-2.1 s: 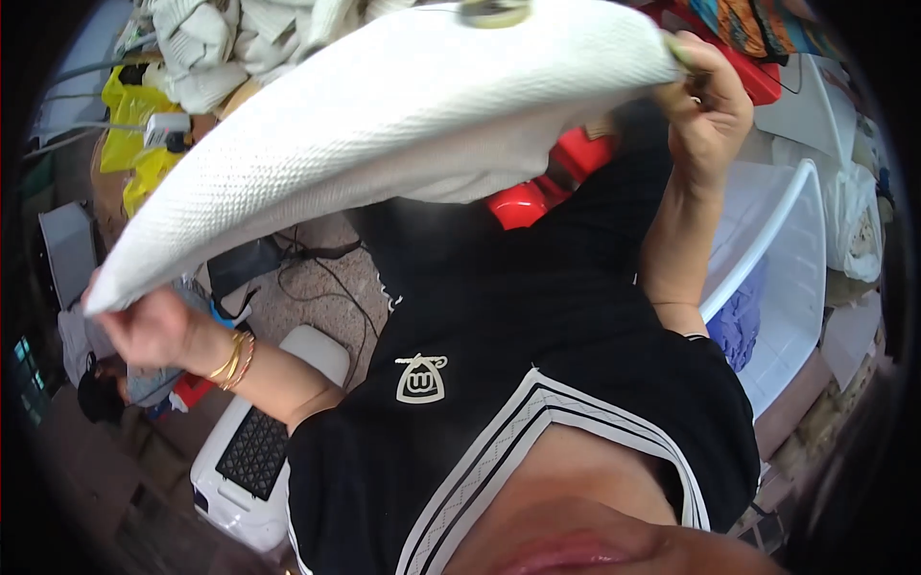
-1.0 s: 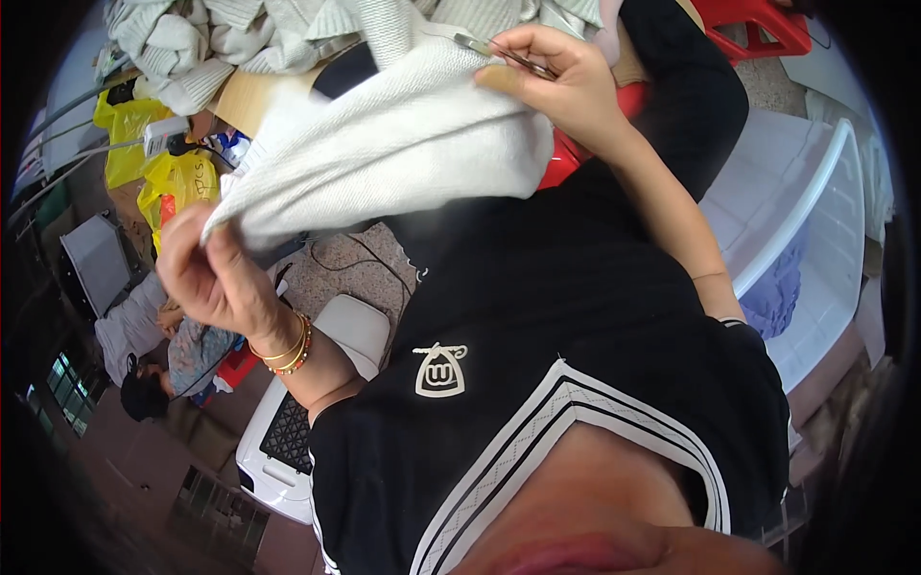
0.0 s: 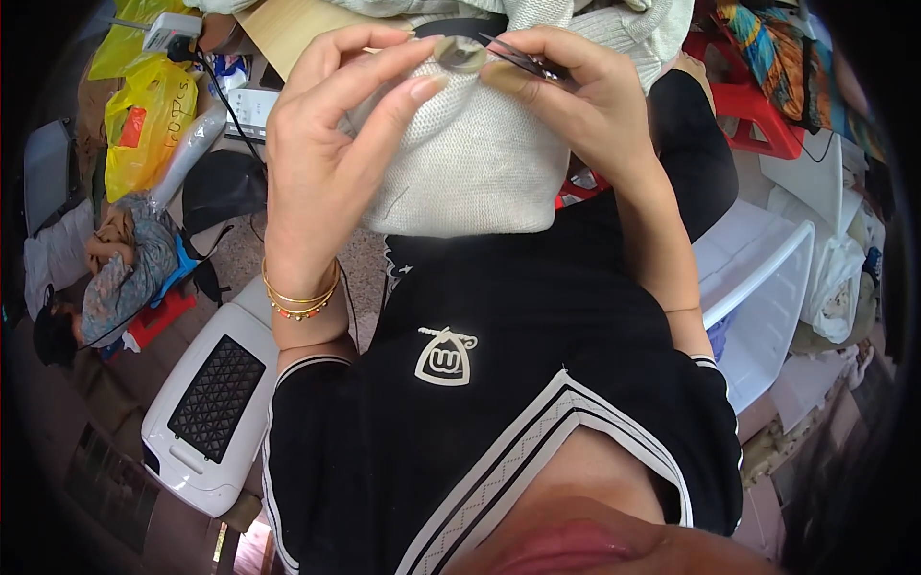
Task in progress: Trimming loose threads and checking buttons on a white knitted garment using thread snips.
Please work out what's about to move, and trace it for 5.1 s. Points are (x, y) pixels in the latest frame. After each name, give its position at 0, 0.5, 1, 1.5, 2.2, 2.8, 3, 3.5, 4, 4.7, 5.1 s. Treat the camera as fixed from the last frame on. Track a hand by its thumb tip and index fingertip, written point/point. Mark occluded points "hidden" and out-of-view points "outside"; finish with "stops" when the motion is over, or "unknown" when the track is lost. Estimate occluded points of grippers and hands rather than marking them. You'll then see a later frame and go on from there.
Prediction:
white knitted cardigan: (468, 158) (468, 156) (477, 146) (473, 150) (470, 150) (455, 171) (466, 168) (468, 140) (481, 143) (475, 148) (463, 162)
metal thread snips: (532, 65) (530, 58) (532, 59) (492, 69) (472, 52) (560, 105) (648, 116) (652, 143) (654, 150) (621, 113) (532, 128)
left hand: (426, 83)/(435, 44) (441, 87)/(439, 46) (443, 63)/(435, 43) (425, 51)/(410, 44) (416, 57)/(403, 46) (356, 188)/(364, 154) (349, 177)/(349, 165) (255, 122)/(254, 119) (349, 128)/(338, 106) (412, 130)/(403, 77) (422, 102)/(413, 63)
right hand: (490, 79)/(487, 49) (486, 73)/(484, 43) (487, 77)/(491, 42) (503, 96)/(487, 30) (524, 66)/(514, 37) (555, 114)/(532, 79) (620, 112)/(616, 71) (643, 130)/(641, 88) (635, 129)/(633, 82) (598, 113)/(596, 73) (511, 117)/(472, 58)

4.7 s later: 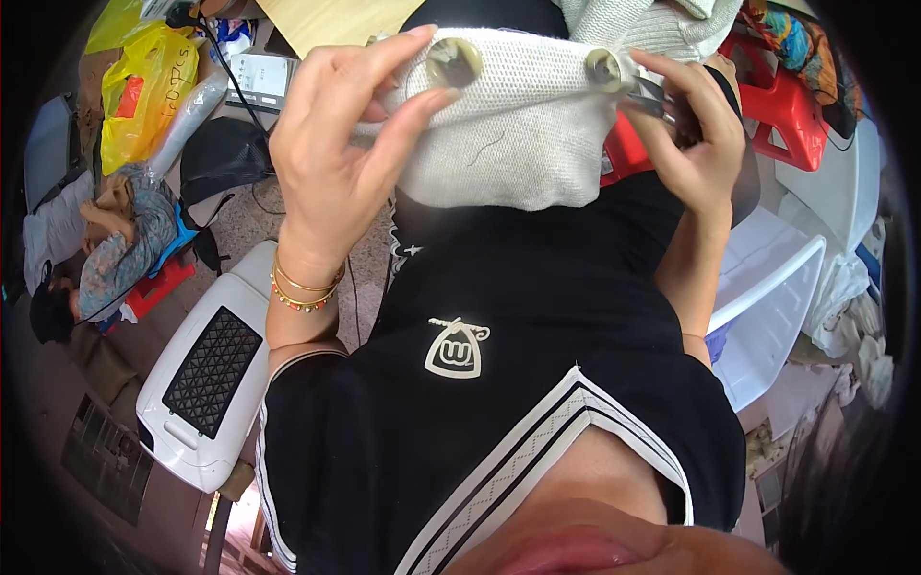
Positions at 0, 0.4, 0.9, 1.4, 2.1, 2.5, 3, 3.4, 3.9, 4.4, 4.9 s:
white knitted cardigan: (504, 126) (492, 142) (487, 129) (492, 136) (475, 141) (473, 136) (477, 138) (454, 116) (455, 145) (446, 145) (435, 180)
metal thread snips: (662, 106) (572, 111) (572, 77) (564, 78) (497, 63) (491, 58) (497, 57) (559, 57) (562, 76) (632, 114) (445, 148)
left hand: (434, 101)/(428, 41) (448, 71)/(442, 26) (433, 67)/(438, 34) (453, 65)/(443, 36) (431, 50)/(415, 44) (432, 58)/(414, 47) (443, 66)/(424, 54) (324, 49)/(331, 23) (378, 121)/(379, 89) (336, 94)/(352, 54) (364, 87)/(383, 52)
right hand: (637, 103)/(640, 61) (547, 97)/(513, 27) (526, 66)/(496, 25) (538, 71)/(501, 23) (511, 88)/(496, 20) (507, 88)/(492, 23) (513, 84)/(501, 25) (556, 89)/(554, 34) (543, 98)/(546, 55) (571, 110)/(567, 51) (453, 112)/(423, 98)

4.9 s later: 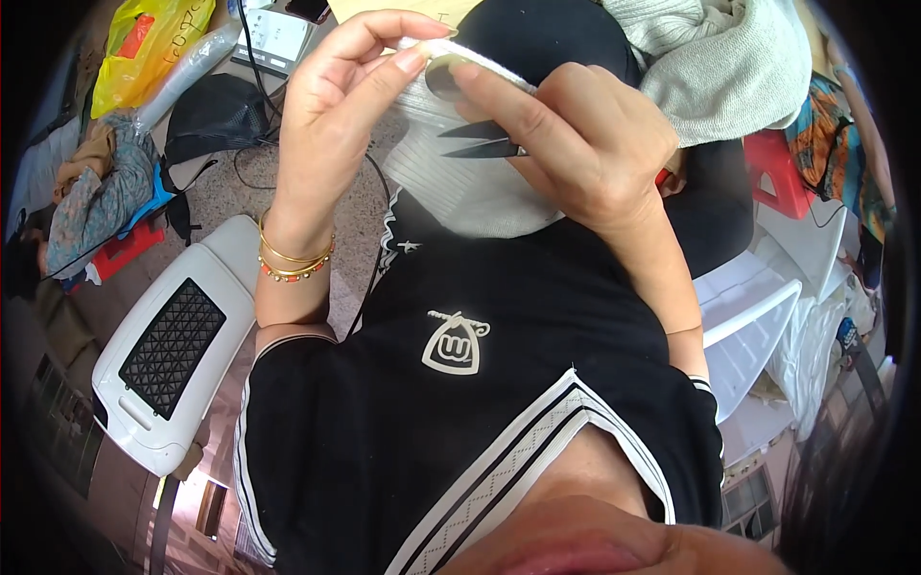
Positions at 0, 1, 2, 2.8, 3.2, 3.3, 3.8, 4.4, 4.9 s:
white knitted cardigan: (468, 172) (487, 169) (471, 171) (476, 166) (467, 169) (464, 169) (438, 170) (415, 137) (349, 69)
metal thread snips: (486, 141) (528, 129) (487, 113) (499, 89) (494, 90) (487, 91) (471, 91) (620, 164) (581, 168)
left hand: (412, 58)/(439, 27) (434, 90)/(441, 61) (425, 73)/(434, 54) (428, 76)/(429, 52) (439, 79)/(441, 60) (439, 80)/(436, 63) (426, 91)/(415, 84) (316, 65)/(302, 31) unknown
right hand: (499, 105)/(478, 83) (511, 80)/(506, 46) (492, 132)/(497, 76) (520, 110)/(522, 62) (510, 111)/(518, 63) (506, 114)/(512, 68) (486, 114)/(495, 71) (593, 155)/(613, 145) (556, 169)/(582, 129)

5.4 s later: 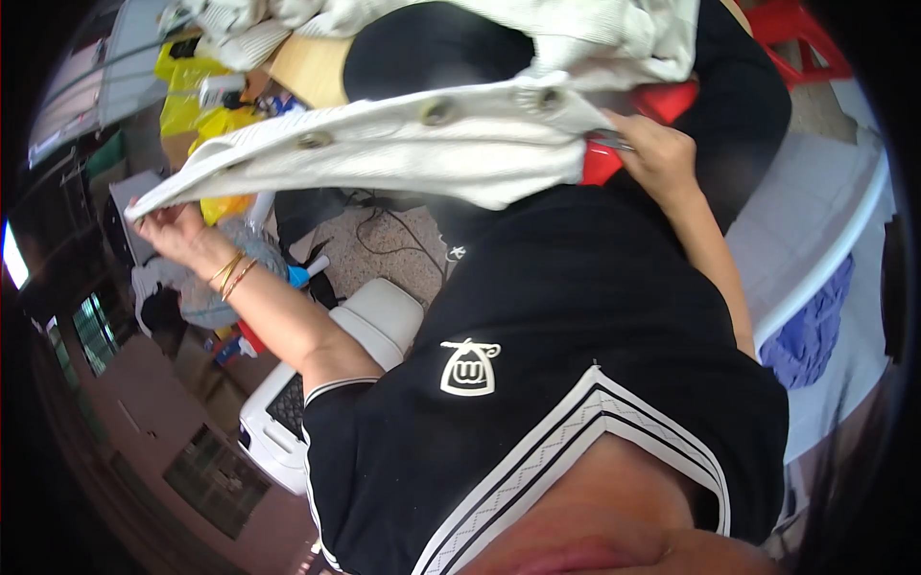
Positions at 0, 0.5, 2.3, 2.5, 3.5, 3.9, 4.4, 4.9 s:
white knitted cardigan: (432, 144) (453, 109) hidden outside stops
white knitted cardigan: hidden hidden outside outside (299, 17) (408, 26) (447, 14) (436, 86)
metal thread snips: (612, 139) (772, 167) (813, 114) (795, 127) (749, 77) (655, 53) (608, 70) (594, 207)
left hand: (138, 208)/(134, 204) (173, 197)/(159, 204) unknown
right hand: (624, 141)/(609, 115) (761, 141)/(765, 109) (810, 111)/(815, 97) (792, 120)/(798, 106) (728, 56)/(728, 34) (616, 53)/(613, 8) (562, 93)/(565, 61) (579, 223)/(555, 197)

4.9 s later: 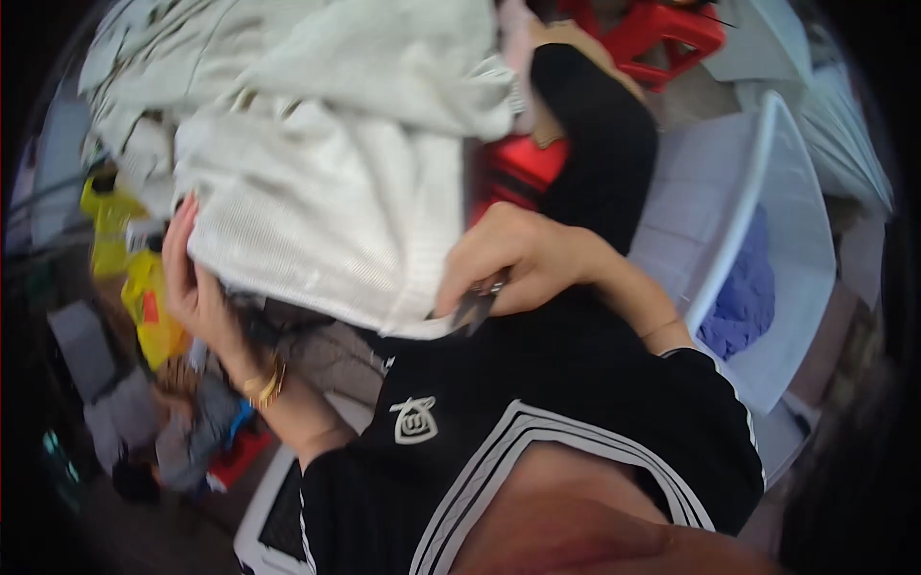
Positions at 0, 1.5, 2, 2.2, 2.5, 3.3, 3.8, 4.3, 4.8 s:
white knitted cardigan: (331, 223) (361, 62) (392, 121) (288, 259) (371, 183) (447, 233) (435, 246) (346, 253) (322, 248)
metal thread snips: (479, 302) hidden hidden hidden hidden (717, 73) (528, 155) (414, 134) (377, 136)
left hand: (205, 238)/(200, 203) (501, 96)/(492, 60) (325, 372)/(346, 324) (152, 508)/(142, 427) (108, 389)/(93, 353) (354, 205)/(346, 187) (336, 330)/(330, 303) (218, 285)/(211, 281) (287, 178)/(298, 156)

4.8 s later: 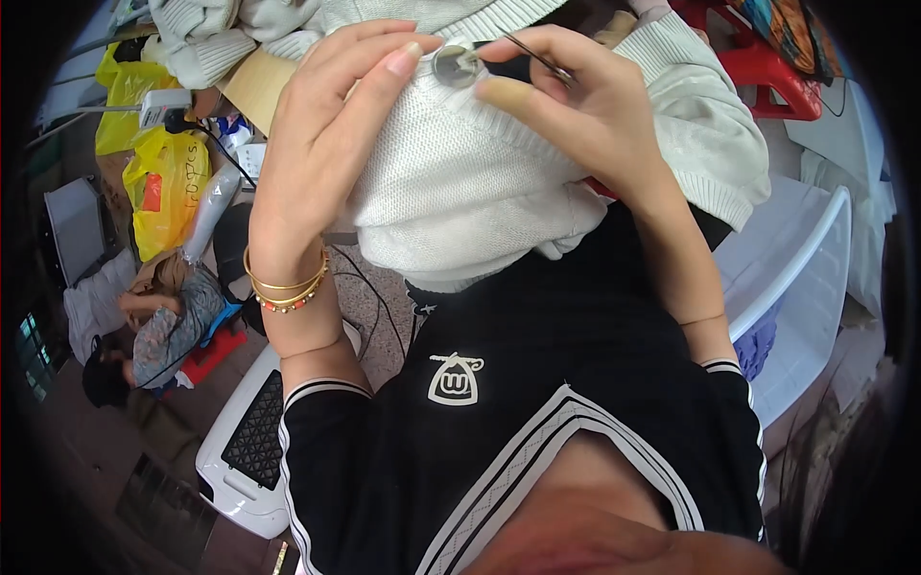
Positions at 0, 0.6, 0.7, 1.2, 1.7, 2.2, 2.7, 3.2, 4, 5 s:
white knitted cardigan: (468, 180) (445, 153) (449, 154) (454, 156) (467, 163) (454, 146) (433, 157) (418, 165) (412, 178) (408, 189)
metal thread snips: (541, 60) (527, 53) (523, 51) (538, 65) (559, 89) (491, 46) (486, 45) (500, 73) (495, 75) (588, 84)
left hand: (410, 63)/(426, 42) (408, 71)/(439, 34) (404, 71)/(424, 24) (407, 69)/(444, 34) (443, 81)/(458, 55) (430, 76)/(429, 54) (421, 67)/(418, 49) (422, 68)/(419, 49) (432, 57)/(417, 50) (324, 141)/(347, 122)
right hand: (486, 96)/(494, 60) (461, 96)/(477, 57) (464, 97)/(476, 57) (483, 97)/(474, 67) (507, 104)/(493, 71) (518, 80)/(479, 6) (525, 72)/(457, 6) (542, 88)/(472, 44) (538, 91)/(484, 47) (537, 106)/(544, 81)

